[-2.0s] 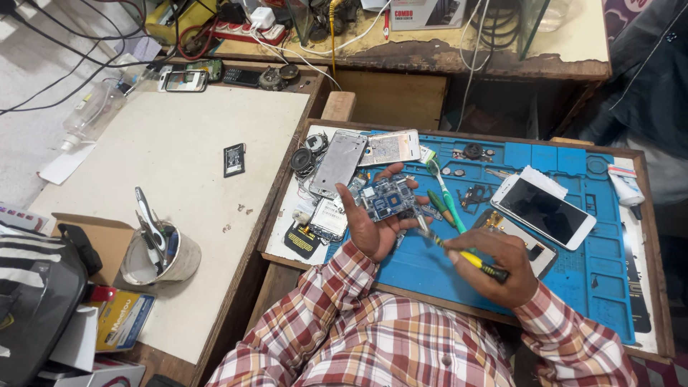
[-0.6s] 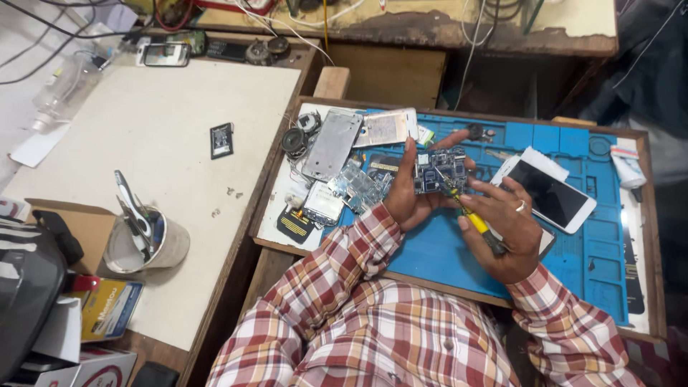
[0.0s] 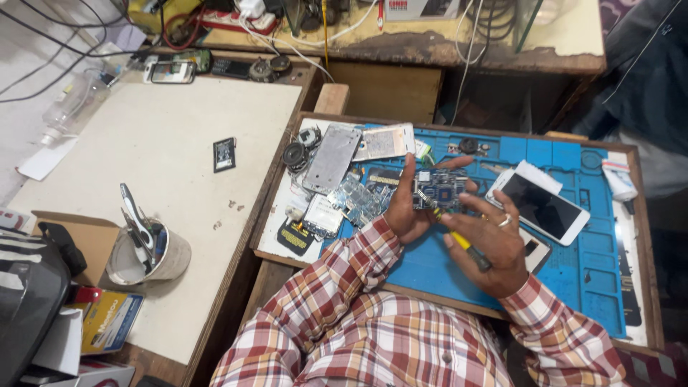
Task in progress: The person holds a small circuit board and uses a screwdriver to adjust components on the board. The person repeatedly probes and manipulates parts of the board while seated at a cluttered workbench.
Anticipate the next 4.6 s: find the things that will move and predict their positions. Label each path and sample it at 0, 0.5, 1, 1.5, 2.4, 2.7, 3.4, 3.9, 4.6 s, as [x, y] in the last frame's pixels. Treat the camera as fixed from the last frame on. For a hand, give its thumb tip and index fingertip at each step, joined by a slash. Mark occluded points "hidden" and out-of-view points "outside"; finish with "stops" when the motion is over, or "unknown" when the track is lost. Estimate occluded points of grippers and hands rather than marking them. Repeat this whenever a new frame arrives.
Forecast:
small blue circuit board: [441, 191] [441, 189] [441, 190] [429, 181] stops
yellow and black screwdriver: [457, 236] [461, 230] [457, 233] [485, 220] [489, 218] [498, 211] [495, 214] stops
left hand: [404, 153]/[467, 161] [403, 153]/[467, 158] [402, 152]/[465, 161] [386, 150]/[456, 149] stops
right hand: [448, 238]/[445, 219] [450, 236]/[448, 215] [451, 238]/[446, 222] [476, 220]/[477, 202] [480, 217]/[478, 201] stops

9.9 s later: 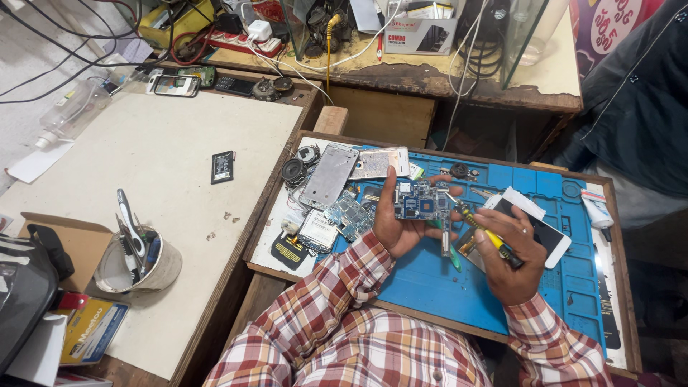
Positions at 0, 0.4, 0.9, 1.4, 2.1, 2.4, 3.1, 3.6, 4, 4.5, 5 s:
small blue circuit board: [423, 202] [422, 202] [424, 204] [424, 203] [424, 203] [423, 202] [422, 201] [424, 203] [437, 214] stops
yellow and black screwdriver: [490, 235] [492, 237] [496, 230] [488, 236] [486, 235] [494, 230] [488, 235] [492, 234] [470, 244] [456, 251] [461, 248]
left hand: [387, 169]/[448, 176] [385, 169]/[447, 175] [387, 169]/[449, 176] [389, 170]/[449, 177] [388, 169]/[448, 176] [388, 169]/[447, 176] [386, 169]/[446, 174] [390, 170]/[449, 178] [412, 180]/[460, 193] stops
right hand: [480, 236]/[478, 221] [480, 238]/[477, 223] [485, 234]/[482, 219] [477, 237]/[474, 222] [476, 234]/[472, 218] [481, 230]/[477, 215] [477, 234]/[474, 218] [480, 233]/[478, 217] [461, 247]/[460, 229] [448, 255]/[446, 239] [450, 253]/[448, 233]

